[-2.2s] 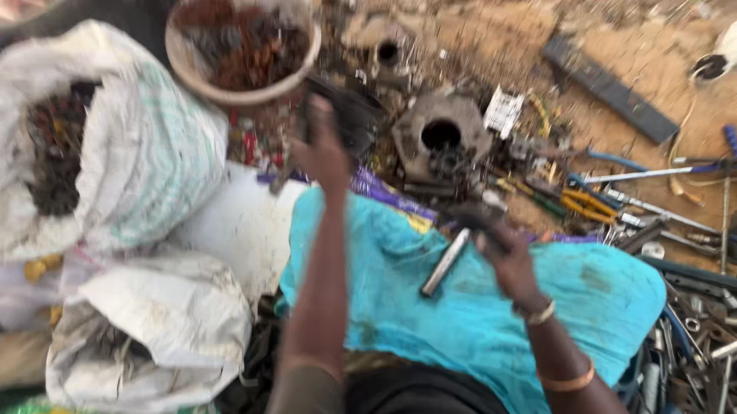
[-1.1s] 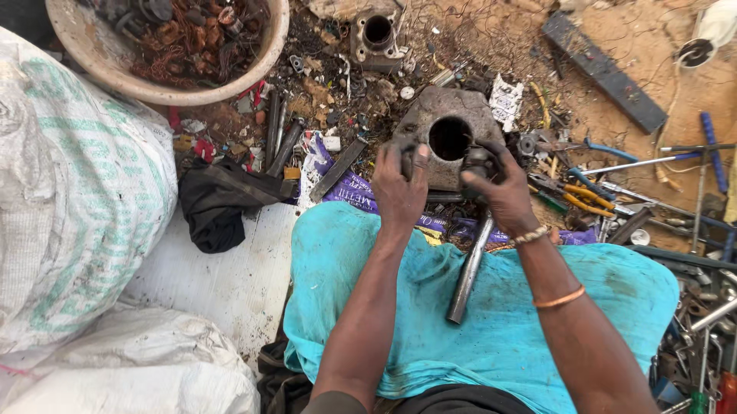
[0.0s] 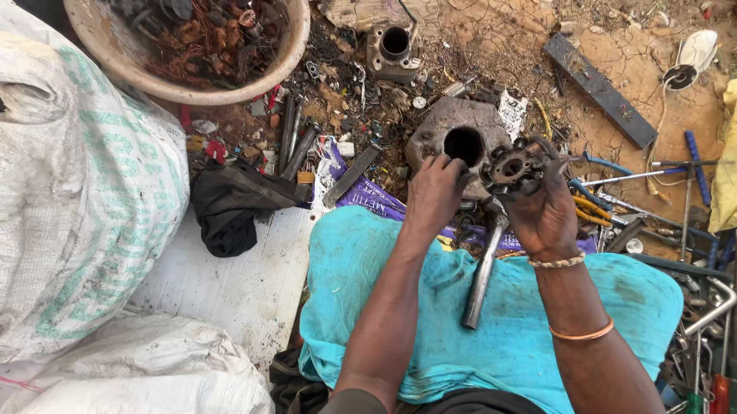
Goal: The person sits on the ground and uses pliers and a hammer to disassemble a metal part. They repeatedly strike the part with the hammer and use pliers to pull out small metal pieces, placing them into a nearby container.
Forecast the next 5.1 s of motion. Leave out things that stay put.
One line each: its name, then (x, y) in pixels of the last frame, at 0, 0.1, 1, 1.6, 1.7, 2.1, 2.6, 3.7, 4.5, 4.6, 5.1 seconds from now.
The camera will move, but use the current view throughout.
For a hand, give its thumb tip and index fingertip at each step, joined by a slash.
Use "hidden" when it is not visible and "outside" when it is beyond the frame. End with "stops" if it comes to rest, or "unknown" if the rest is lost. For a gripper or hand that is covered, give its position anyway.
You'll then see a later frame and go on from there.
dark round stator with copper wire: (514, 168) (516, 163) (398, 155) (416, 158) (431, 154) (436, 145) (426, 146) (418, 143) (429, 155) stops
left hand: (466, 174)/(462, 167) (466, 172)/(467, 165) (362, 131)/(412, 128) (391, 124)/(427, 130) (419, 126)/(429, 132) (447, 135)/(421, 120) (424, 128)/(423, 120) (420, 126)/(402, 117) (417, 139)/(419, 121) (416, 139)/(420, 122) (430, 137)/(429, 125)
right hand: (562, 162)/(540, 137) (558, 162)/(541, 134) (424, 199)/(423, 159) (540, 52)/(556, 37) (540, 72)/(555, 69) (527, 153)/(526, 132) (483, 150)/(466, 128) (473, 169)/(452, 155) (479, 188)/(466, 178) (474, 186)/(467, 177) (479, 169)/(477, 158)

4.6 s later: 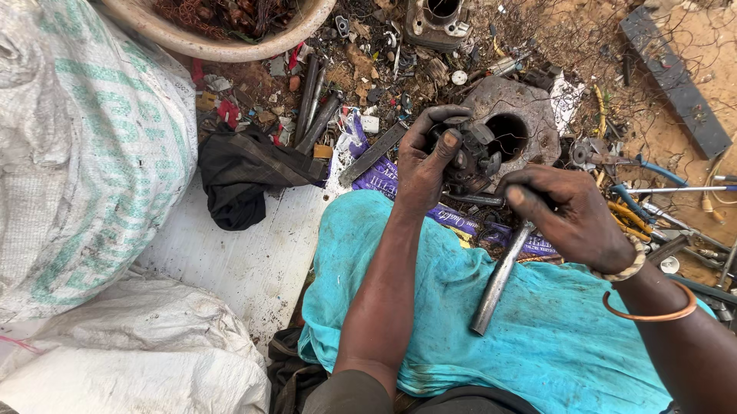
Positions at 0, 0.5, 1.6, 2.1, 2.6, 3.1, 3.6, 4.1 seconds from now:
dark round stator with copper wire: (466, 153) (470, 151) (475, 135) (415, 141) (395, 143) (404, 157) (409, 143) (388, 142)
black cloth: (246, 174) (246, 174) (229, 192) (217, 227) stops
rusty blue-handled snips: (616, 167) (616, 167) (616, 167) (616, 167) (616, 167) (616, 167) (621, 177) outside
left hand: (456, 137)/(462, 115) (471, 134)/(471, 117) (486, 120)/(476, 123) (419, 115)/(420, 115) (386, 117)/(392, 120) (397, 131)/(395, 132) (409, 121)/(403, 125) (392, 125)/(388, 126)
right hand: (513, 196)/(506, 184) (521, 177)/(522, 164) (257, 197)/(259, 193) (275, 338)/(250, 291) outside (673, 192)/(690, 171) (624, 185)/(622, 171) (687, 203)/(706, 192)

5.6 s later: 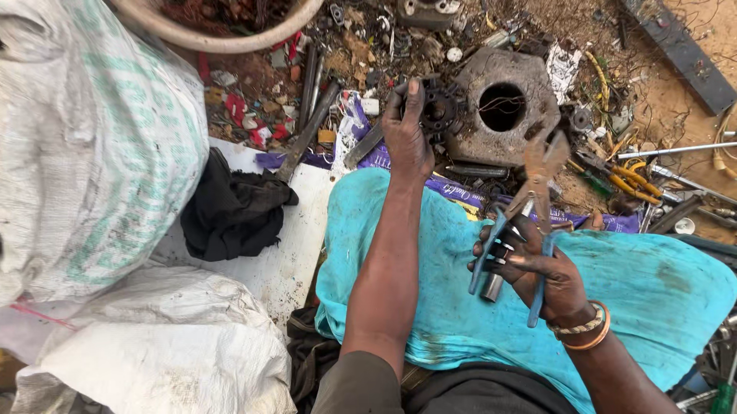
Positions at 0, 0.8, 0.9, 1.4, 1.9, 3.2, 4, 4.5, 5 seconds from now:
dark round stator with copper wire: (432, 112) (455, 123) (460, 124) (465, 124) (468, 128) (484, 124) (493, 129) stops
rusty blue-handled snips: (530, 209) (562, 117) (566, 109) (573, 132) (577, 194) (595, 109) (605, 118) (601, 115) (618, 125)
left hand: (412, 87)/(418, 86) (434, 90)/(444, 97) (441, 93)/(452, 103) (445, 96)/(454, 104) (449, 96)/(462, 104) (480, 92)/(487, 103) (495, 100)/(498, 107) (501, 106)/(506, 108) (502, 108)/(506, 111)
right hand: (518, 263)/(499, 214) (521, 148)/(545, 118) (517, 128)/(558, 97) (531, 172)/(552, 149) (575, 222)/(596, 167) (611, 77)/(653, 84) (611, 88)/(644, 81) (602, 86)/(629, 68) (625, 105)/(656, 93)

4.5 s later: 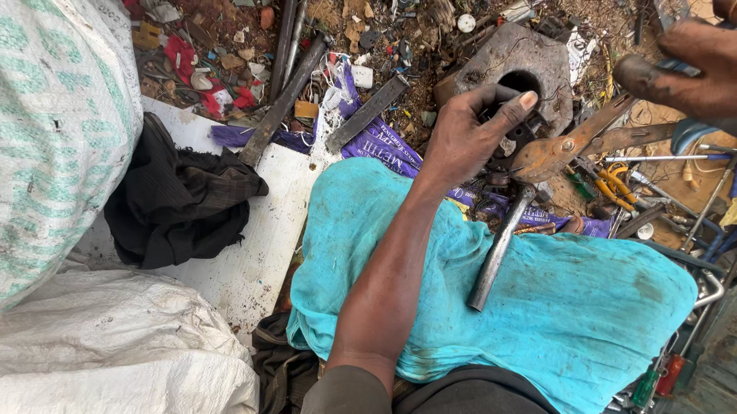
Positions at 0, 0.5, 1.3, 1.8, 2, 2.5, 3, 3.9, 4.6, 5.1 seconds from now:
dark round stator with copper wire: (511, 132) (513, 133) (513, 125) (510, 108) (510, 107) (509, 107) (508, 106) (505, 106) (508, 112) (518, 117)
rusty blue-handled snips: (624, 124) (628, 134) (629, 140) (635, 129) (634, 133) (639, 131) (634, 133) (648, 114) (642, 109) (642, 111)
left hand: (530, 105)/(526, 104) (529, 107)/(524, 107) (529, 98)/(523, 92) (526, 91)/(513, 76) (517, 87)/(510, 74) (508, 83)/(503, 66) (519, 92)/(509, 71) (496, 80)/(498, 70) (513, 83)/(515, 75) (523, 90)/(523, 83)
right hand: (628, 90)/(659, 73) (637, 111)/(669, 101) (630, 120)/(656, 108) (636, 130)/(661, 115) (635, 127)/(658, 111) (636, 129)/(657, 109) (634, 127)/(654, 104) (638, 121)/(655, 90) (631, 112)/(645, 77) (629, 119)/(642, 80)

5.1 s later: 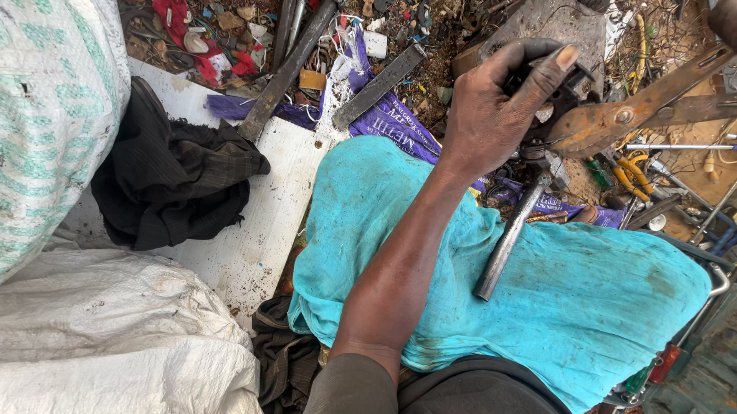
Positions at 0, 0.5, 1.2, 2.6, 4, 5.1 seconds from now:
dark round stator with copper wire: (550, 98) (550, 100) (493, 78) (439, 61) (415, 50) (421, 58)
rusty blue-handled snips: (677, 95) (683, 94) (480, 159) (488, 166) stops
left hand: (562, 68)/(559, 59) (567, 67)/(565, 55) (477, 27)/(489, 27) (411, 9)/(418, 16) (374, 18)/(389, 21) (425, 13)/(414, 15)
right hand: (661, 104)/(680, 61) (663, 126)/(679, 81) (469, 183)/(496, 133) (570, 184)/(537, 165) (515, 183)/(522, 157) (517, 208)/(484, 190)

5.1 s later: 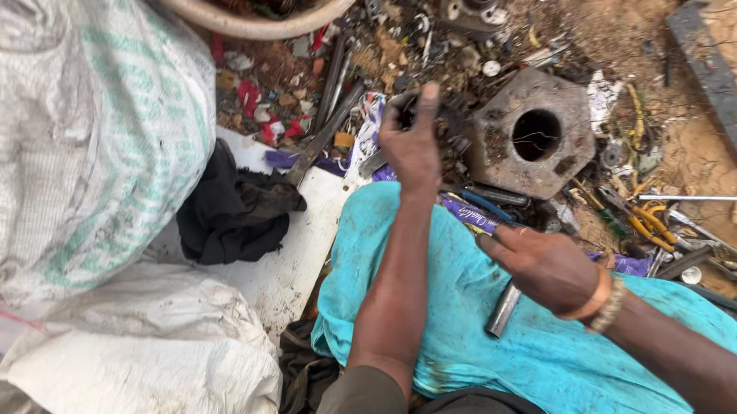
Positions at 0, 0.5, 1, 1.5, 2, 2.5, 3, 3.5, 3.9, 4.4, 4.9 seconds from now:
dark round stator with copper wire: (428, 124) (429, 125) (455, 153) (461, 157) (459, 132) (448, 122) (448, 120) (444, 121) (454, 124) (449, 123) (458, 133)
left hand: (428, 93)/(422, 94) (423, 87)/(422, 95) (478, 127)/(468, 117) (484, 135)/(467, 128) (475, 103)/(472, 105) (467, 91)/(450, 96) (461, 93)/(451, 92) (458, 87)/(448, 95) (473, 93)/(453, 94) (467, 97)/(450, 101) (461, 94)/(457, 99)
right hand: (521, 249)/(488, 232) (594, 218)/(582, 191) (509, 241)/(535, 197) (489, 208)/(482, 189) (549, 207)/(541, 196) (656, 139)/(654, 121) (504, 167)/(492, 155) (575, 165)/(560, 153) (670, 132)/(651, 101) (528, 183)/(501, 170) (583, 163)/(572, 154)

